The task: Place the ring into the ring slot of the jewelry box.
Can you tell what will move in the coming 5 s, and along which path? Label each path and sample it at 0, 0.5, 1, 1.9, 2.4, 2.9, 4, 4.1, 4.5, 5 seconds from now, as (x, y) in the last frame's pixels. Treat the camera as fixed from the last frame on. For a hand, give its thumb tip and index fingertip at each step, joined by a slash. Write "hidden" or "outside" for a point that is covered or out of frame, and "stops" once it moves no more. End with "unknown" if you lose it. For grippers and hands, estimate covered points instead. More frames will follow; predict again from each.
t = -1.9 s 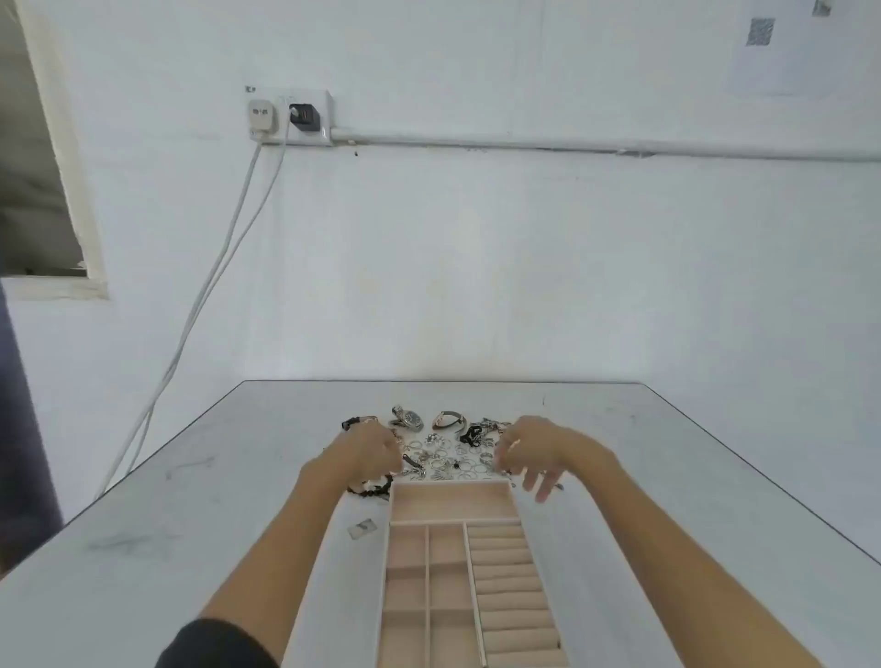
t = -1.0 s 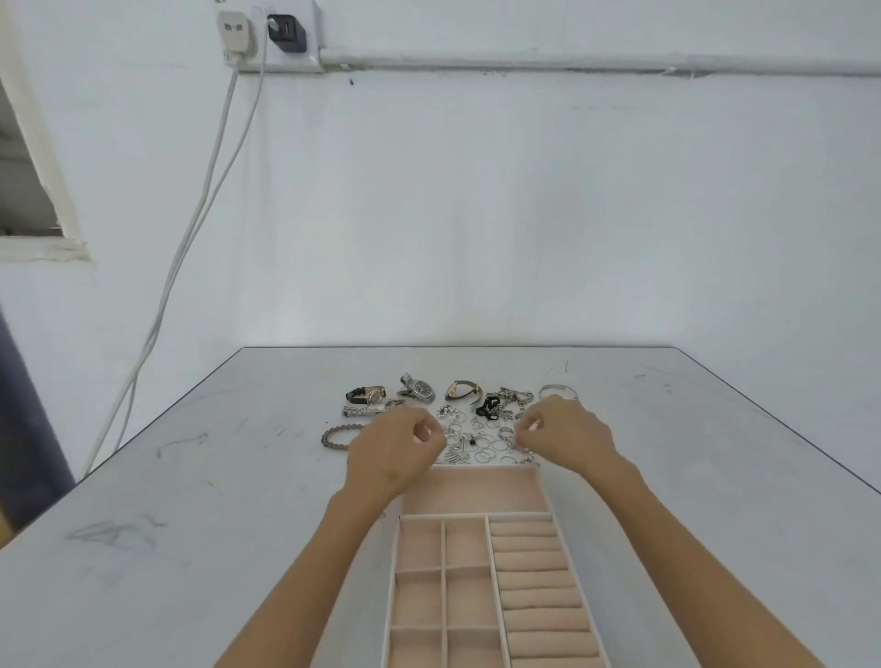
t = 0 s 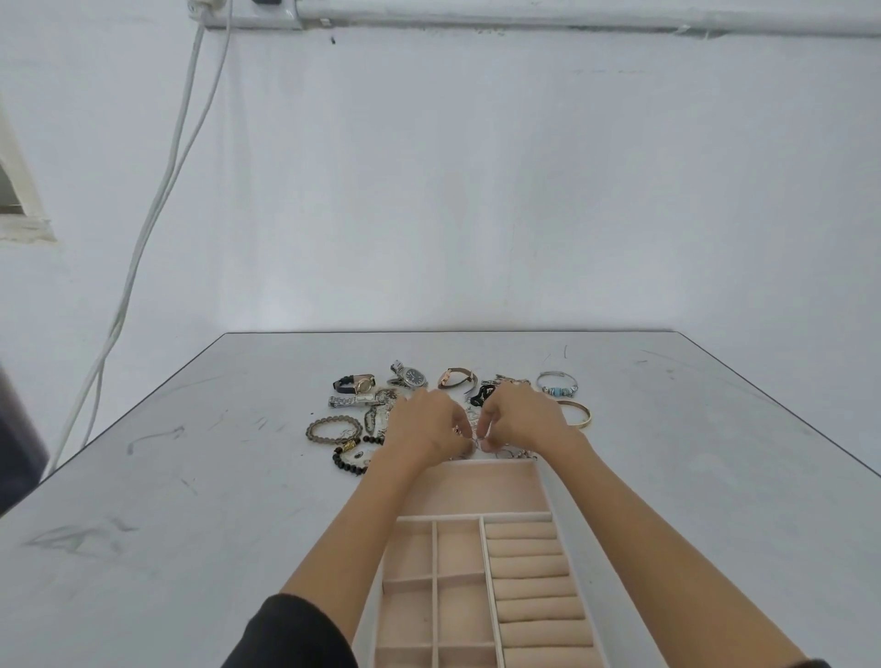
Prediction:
thin metal ring: hidden (480, 443) (481, 442) (485, 443) (525, 481) (537, 535) stops
thin metal ring: hidden hidden (469, 439) (473, 436) (478, 446) (483, 467) (500, 496) (508, 509) (507, 530) (505, 531)
left hand: (472, 440)/(469, 429) (470, 440)/(457, 429) (473, 443)/(473, 430) (478, 432)/(471, 427) (479, 446)/(473, 436) (490, 467)/(484, 460) (506, 494)/(499, 488) (515, 509)/(509, 501) (522, 526)/(515, 515) (517, 512)/(519, 508)
right hand: (484, 448)/(476, 435) (488, 446)/(482, 432) (490, 447)/(485, 432) (487, 444)/(490, 427) (516, 485)/(527, 477) (526, 533)/(531, 522) (581, 492)/(568, 466) (589, 525)/(585, 472) (583, 537)/(581, 482) (582, 537)/(579, 483)

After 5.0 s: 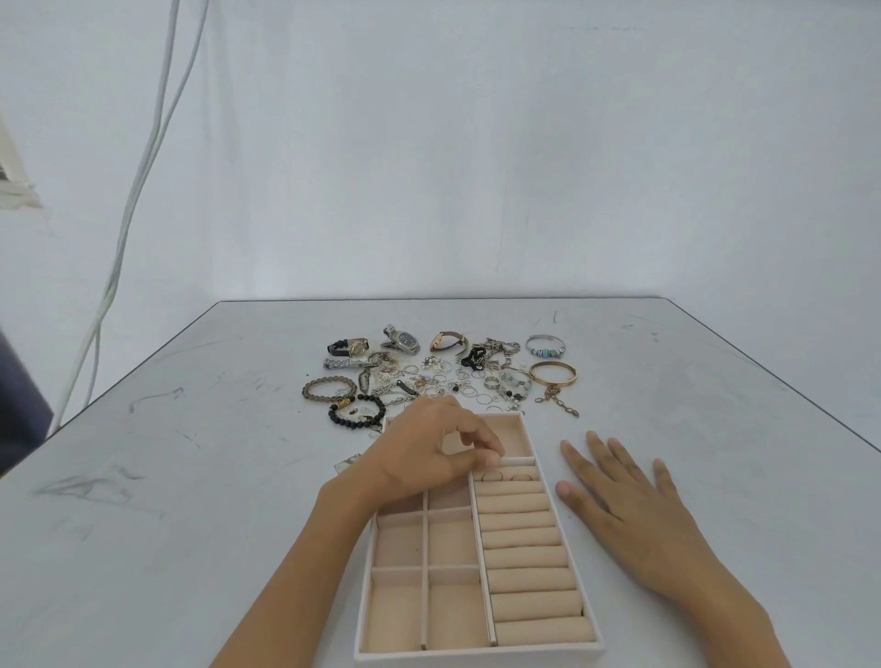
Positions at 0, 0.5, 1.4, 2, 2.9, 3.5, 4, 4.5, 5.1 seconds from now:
thin metal ring: hidden hidden hidden (474, 388) (478, 396) (511, 453) (524, 488) stops
thin metal ring: hidden hidden hidden (461, 383) (455, 385) (476, 420) (486, 433) (487, 437) (488, 448)
left hand: (502, 455)/(504, 452) (504, 466)/(504, 457) (468, 384)/(477, 373) (460, 382)/(466, 377) (454, 387)/(445, 379) (472, 426)/(475, 412) (481, 439)/(484, 427) (480, 441)/(484, 429) (481, 453)/(488, 440)
right hand: (563, 479)/(563, 433) (562, 478)/(562, 432) (484, 393)/(482, 386) (476, 396)/(468, 384) (480, 390)/(478, 384) (506, 455)/(517, 450) (514, 488)/(521, 477) (520, 475)/(521, 467) (543, 448)/(535, 443)

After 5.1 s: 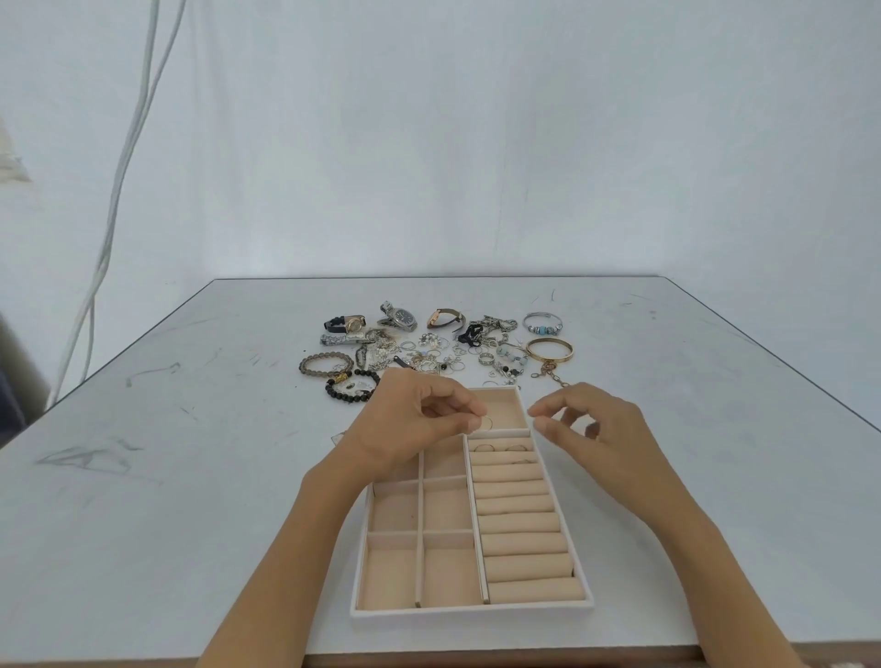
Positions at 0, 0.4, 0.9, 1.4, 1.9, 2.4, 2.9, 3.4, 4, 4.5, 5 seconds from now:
thin metal ring: (485, 421) (490, 454) (491, 461) stops
thin metal ring: hidden hidden hidden hidden hidden hidden hidden (456, 366) (452, 372) (469, 359) (500, 388)
thin metal ring: hidden hidden hidden hidden hidden hidden hidden (444, 362) (442, 361) (448, 346) (478, 395)
left hand: (476, 424)/(484, 411) (488, 451)/(489, 438) (490, 458)/(498, 452) (494, 453)/(497, 446) (491, 452)/(494, 446) (438, 357)/(442, 356) (450, 359)/(450, 350) (445, 356)/(445, 348) (436, 354)/(440, 347) (443, 340)/(444, 341) (475, 397)/(477, 390)
right hand: (538, 419)/(530, 414) (557, 449)/(548, 410) (557, 448)/(548, 408) (557, 449)/(548, 408) (552, 447)/(546, 409) (514, 363)/(518, 361) (459, 369)/(464, 358) (461, 372)/(475, 359) (456, 377)/(464, 363) (472, 369)/(474, 355) (496, 392)/(508, 383)

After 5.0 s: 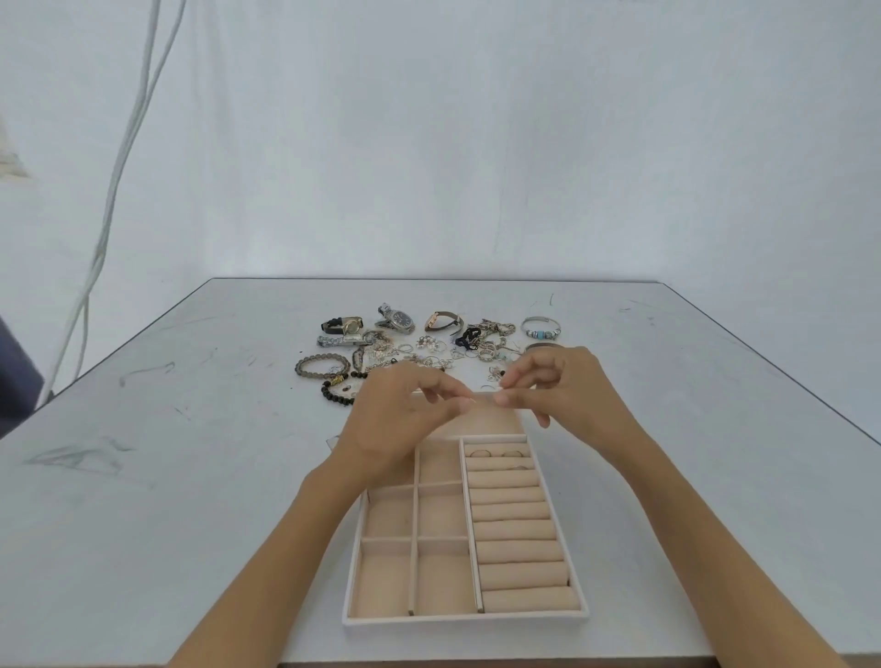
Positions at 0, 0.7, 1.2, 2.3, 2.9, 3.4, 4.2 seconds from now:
thin metal ring: (497, 393) (516, 480) stops
thin metal ring: (475, 399) (473, 426) (473, 426) (492, 470) (494, 484) stops
left hand: (472, 402)/(474, 395) (472, 419)/(472, 410) (472, 420)/(472, 411) (495, 467)/(492, 456) (503, 479)/(500, 475) (506, 469)/(501, 458) (503, 477)/(496, 459)
right hand: (494, 398)/(506, 388) (512, 484)/(527, 476) (514, 475)/(523, 470) (595, 510)/(559, 428) (585, 509)/(556, 430) stops

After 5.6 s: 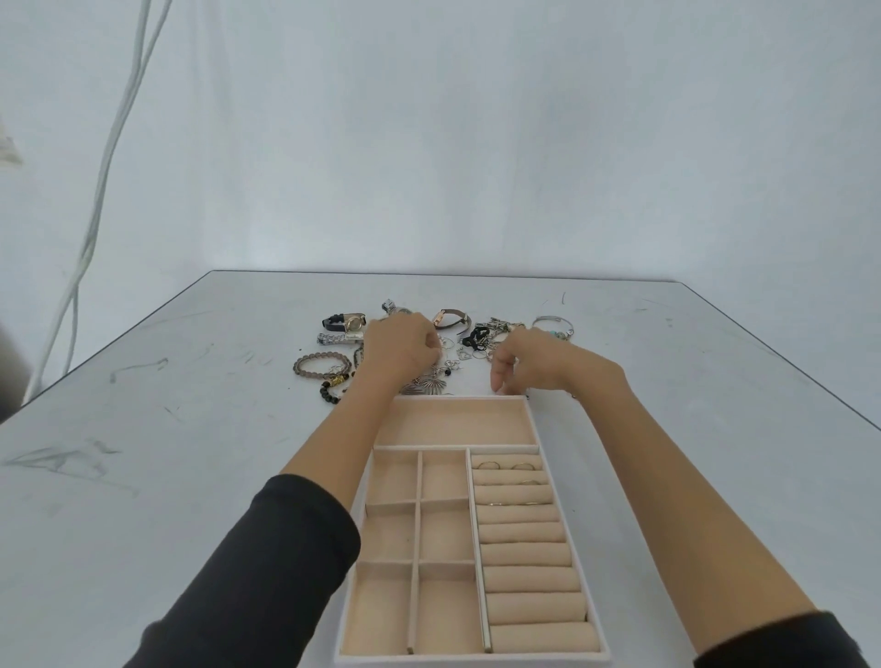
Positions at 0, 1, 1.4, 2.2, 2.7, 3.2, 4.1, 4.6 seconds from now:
thin metal ring: (497, 387) (503, 382) (495, 358) (532, 494) (532, 518) stops
thin metal ring: (439, 353) (453, 351) (457, 370) (469, 432) (464, 438) (466, 442) (491, 476) (505, 511)
left hand: (435, 347)/(439, 349) (449, 348)/(451, 350) (451, 364)/(453, 367) (466, 427)/(470, 419) (465, 432)/(465, 426) (465, 437)/(465, 432) (495, 475)/(492, 463) (512, 513)/(508, 499)
right hand: (507, 389)/(497, 389) (497, 391)/(498, 381) (495, 356)/(504, 360) (532, 488)/(539, 494) (529, 514)/(539, 518) (531, 501)/(548, 497) (625, 563)/(565, 460) (624, 564)/(561, 459)

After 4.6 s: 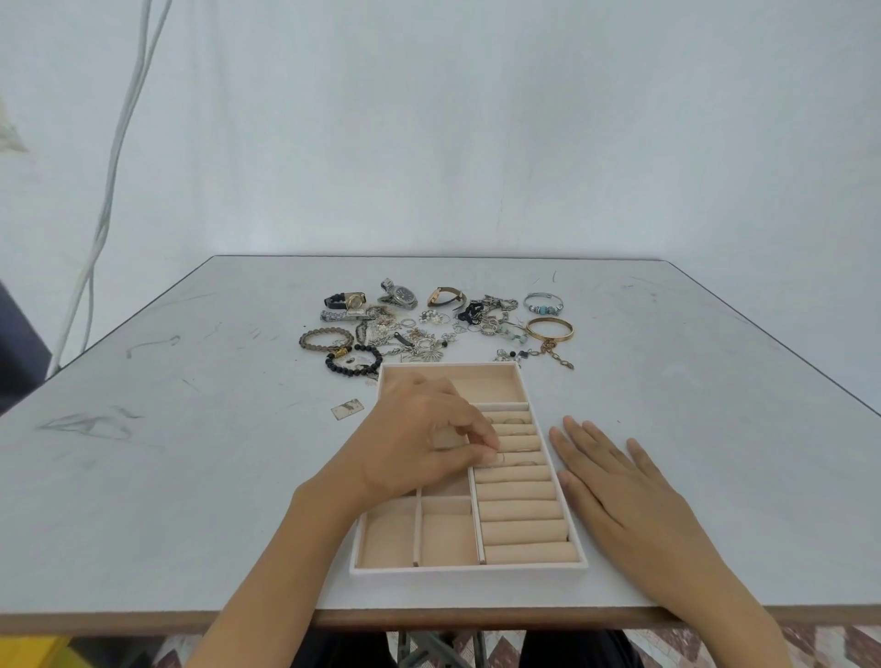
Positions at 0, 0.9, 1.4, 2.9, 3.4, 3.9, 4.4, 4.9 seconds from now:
left hand: (503, 455)/(500, 444) (507, 457)/(510, 457) (506, 450)/(504, 426) (492, 436)/(483, 418) (415, 341)/(416, 343) (442, 339)/(444, 336) (433, 343)/(445, 341) (439, 334)/(437, 333)
right hand: (598, 485)/(549, 413) (595, 483)/(546, 413) (593, 481)/(547, 415) (555, 459)/(541, 413) (538, 383)/(537, 389) (452, 359)/(448, 353) (465, 357)/(469, 348) (473, 357)/(472, 345)

